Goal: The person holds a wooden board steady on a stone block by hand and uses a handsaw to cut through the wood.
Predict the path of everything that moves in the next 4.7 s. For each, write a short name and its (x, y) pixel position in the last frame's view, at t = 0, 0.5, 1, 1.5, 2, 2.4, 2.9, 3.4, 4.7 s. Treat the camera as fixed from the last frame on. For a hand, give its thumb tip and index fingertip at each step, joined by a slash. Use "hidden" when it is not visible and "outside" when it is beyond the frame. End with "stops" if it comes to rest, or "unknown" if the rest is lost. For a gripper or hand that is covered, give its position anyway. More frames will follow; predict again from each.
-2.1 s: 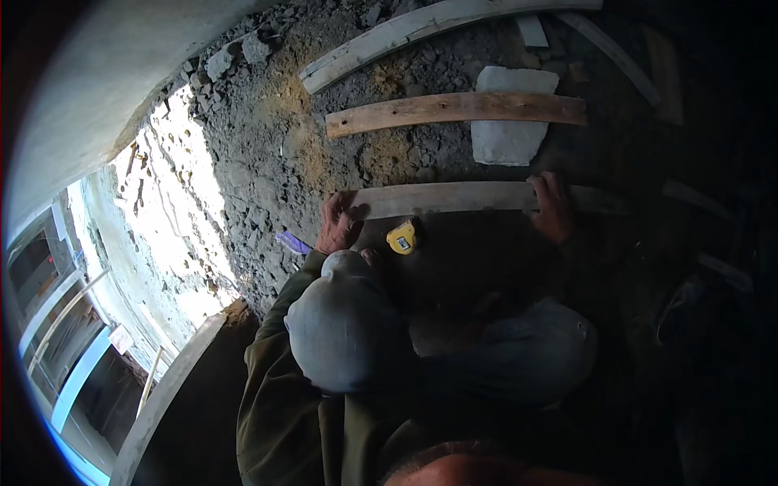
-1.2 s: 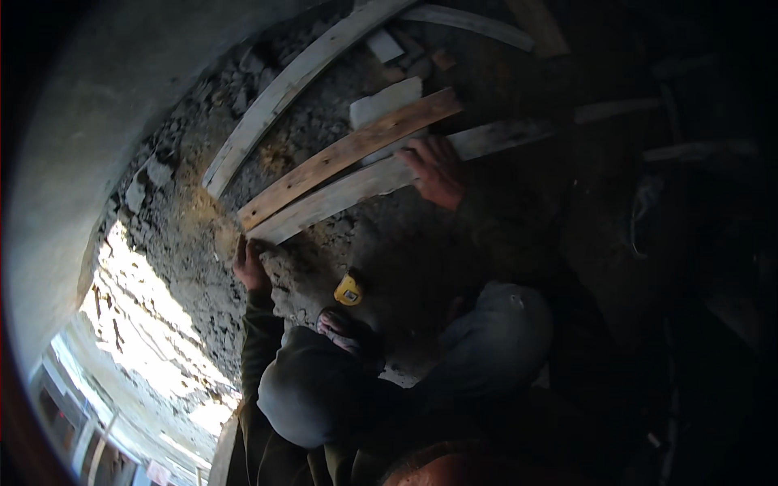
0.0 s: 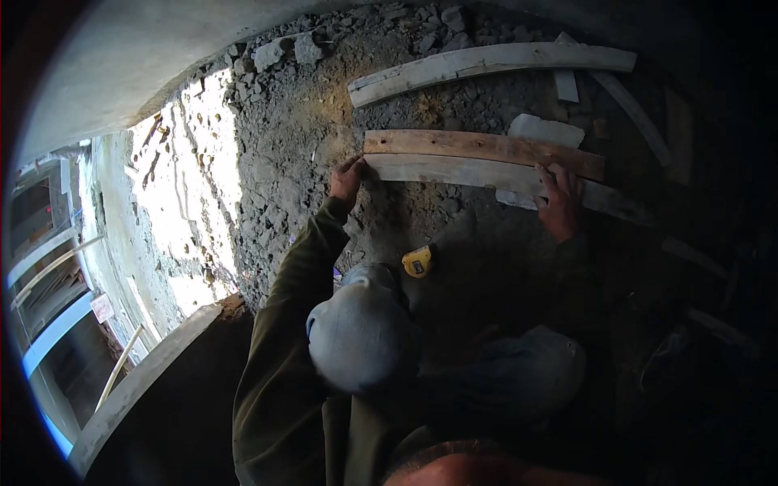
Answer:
long weathered grey wooden board: (498, 176) (497, 176) (495, 175) (487, 176) (487, 175) (483, 175) (499, 175) (539, 185) (528, 170)
left hand: (361, 159)/(366, 154) (360, 159)/(368, 158) (366, 158)/(375, 154) (371, 160)/(378, 156) (371, 161)/(379, 156) (373, 163)/(382, 158) (374, 166)/(360, 142) (454, 187)/(462, 129) (437, 175)/(461, 130)
right hand: (537, 199)/(541, 167) (537, 200)/(539, 165) (534, 197)/(533, 157) (513, 192)/(503, 140) (508, 191)/(502, 141) (504, 190)/(503, 141) (499, 186)/(502, 143) (498, 189)/(492, 144) (540, 362)/(544, 366)

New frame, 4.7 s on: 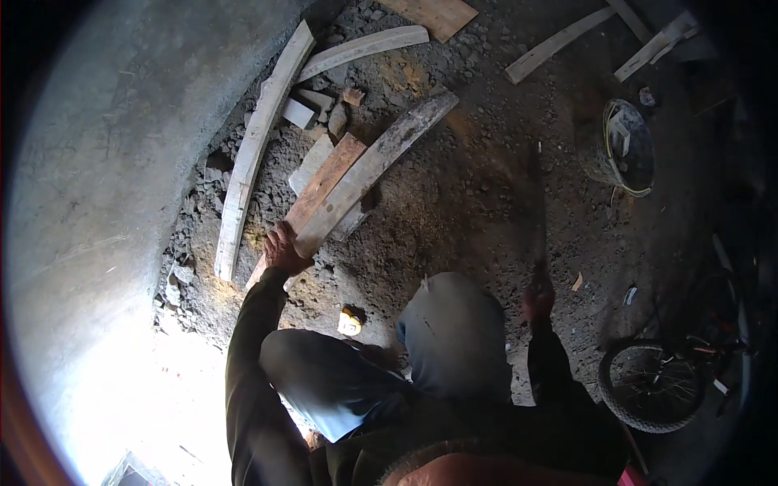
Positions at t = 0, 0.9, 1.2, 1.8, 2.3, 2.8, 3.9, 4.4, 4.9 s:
handsaw with dark handle: (540, 231) (405, 187) (404, 187) (403, 188) (402, 187) (401, 182) (405, 186) (403, 187) (410, 190)
right hand: (529, 282)/(538, 280) (437, 238)/(444, 214) (438, 237)/(444, 212) (434, 238)/(440, 215) (436, 238)/(442, 212) (437, 240)/(444, 213) (438, 239)/(445, 214) (435, 242)/(441, 220) (441, 244)/(450, 221)

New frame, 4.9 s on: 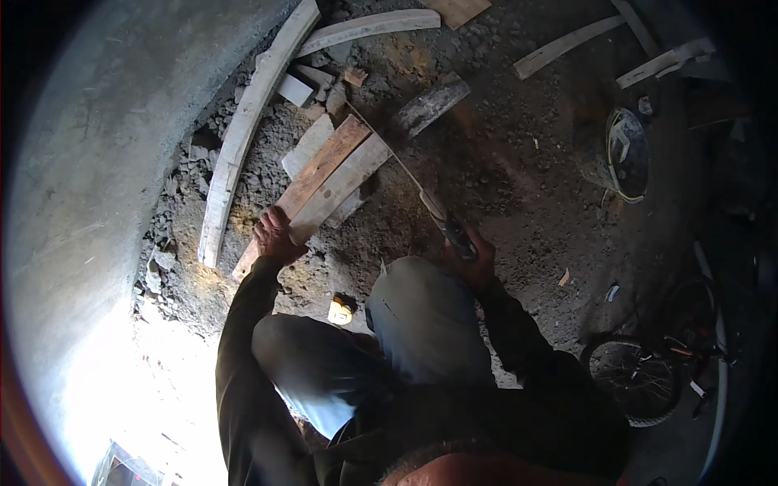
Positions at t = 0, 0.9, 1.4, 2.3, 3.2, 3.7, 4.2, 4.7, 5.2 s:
handsaw with dark handle: (413, 180) (409, 179) (414, 186) (410, 185) (409, 182) (420, 187) (449, 166) (428, 180) (415, 182)
right hand: (442, 237)/(452, 213) (439, 234)/(446, 210) (444, 248)/(451, 222) (444, 246)/(453, 218) (445, 248)/(452, 219) (455, 254)/(462, 226) (479, 243)/(491, 221) (464, 249)/(475, 232) (450, 246)/(459, 223)

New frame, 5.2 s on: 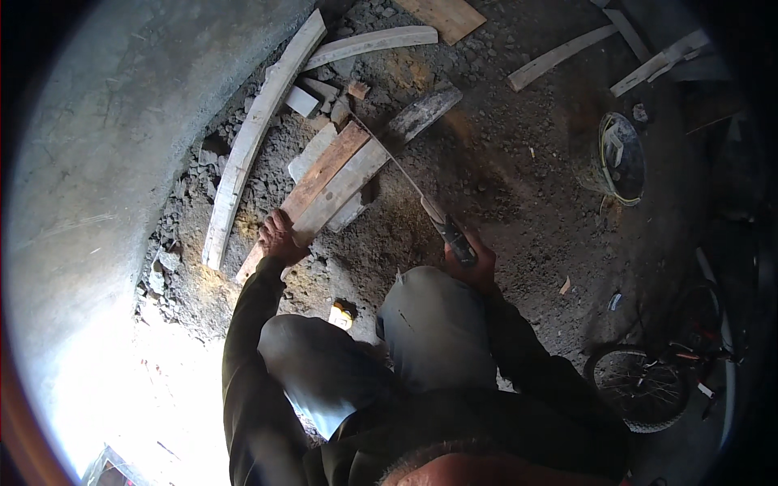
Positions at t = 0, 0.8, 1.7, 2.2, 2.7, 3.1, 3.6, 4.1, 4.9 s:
long weathered grey wooden board: (351, 177) (351, 179) (351, 176) (352, 174) (359, 164) (347, 172) (343, 169) (358, 166) (364, 165)
short reddish-brown wooden board: (304, 193) (305, 194) (272, 179) (242, 225) stops
handsaw with dark handle: (415, 186) (407, 180) (516, 186) (503, 172) (436, 163) (423, 158) (402, 140) (413, 161) (419, 166)
left hand: (307, 245)/(280, 211) (305, 247)/(280, 211) (259, 216)/(249, 226) (307, 245)/(284, 211) (318, 232)/(303, 211) (316, 229)/(291, 211) (316, 231)/(293, 216) (362, 176)/(338, 158) (366, 176)/(346, 163)
right hand: (449, 248)/(457, 225) (439, 241)/(448, 219) (525, 256)/(534, 243) (515, 246)/(525, 232) (472, 225)/(479, 206) (460, 216)/(465, 198) (456, 214)/(462, 194) (449, 214)/(455, 190) (452, 220)/(456, 189)

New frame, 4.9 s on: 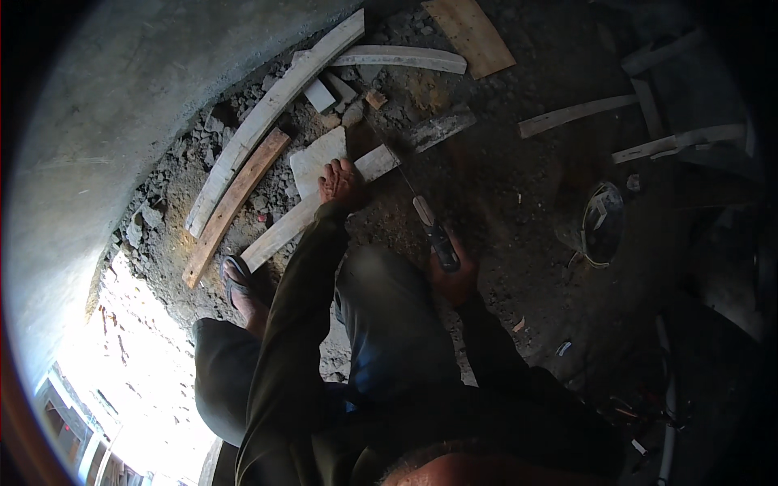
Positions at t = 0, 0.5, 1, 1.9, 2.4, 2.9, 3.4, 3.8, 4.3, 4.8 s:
handsaw with dark handle: (415, 194) (413, 190) (414, 199) (410, 189) (413, 191) (420, 210) (421, 208) (416, 192) (426, 200) (415, 170)
left hand: (361, 185)/(345, 168) (356, 181)/(346, 171) (358, 184)/(342, 169) (358, 181)/(344, 169) (351, 176)/(343, 166) stops
right hand: (432, 250)/(443, 223) (437, 247)/(445, 222) (437, 254)/(447, 229) (430, 243)/(440, 219) (434, 247)/(443, 222) (440, 265)/(452, 239) (444, 267)/(455, 240) (446, 258)/(452, 230) (456, 265)/(464, 240) (440, 227)/(451, 204)

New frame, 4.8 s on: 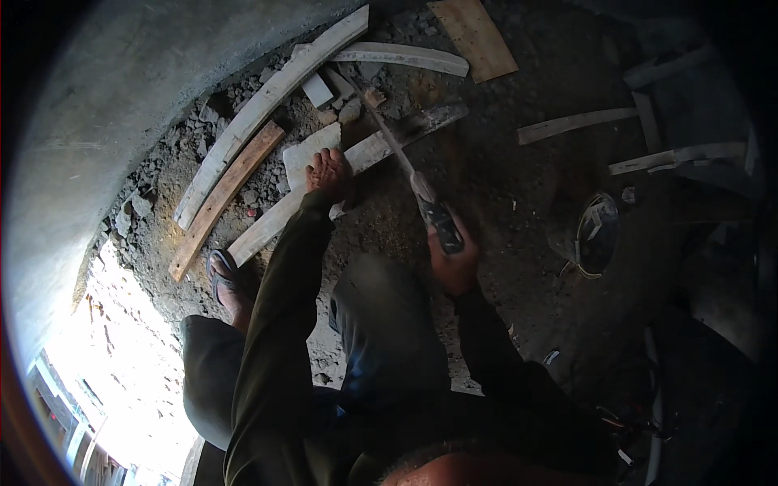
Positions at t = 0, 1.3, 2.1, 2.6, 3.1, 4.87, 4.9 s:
handsaw with dark handle: (410, 170) (392, 165) (390, 163) (396, 171) stops
right hand: (432, 230)/(444, 207) (414, 227)/(424, 202) (413, 218)/(423, 197) (413, 224)/(423, 204) (411, 231)/(423, 204) (419, 244)/(429, 220) (419, 244)/(429, 220)

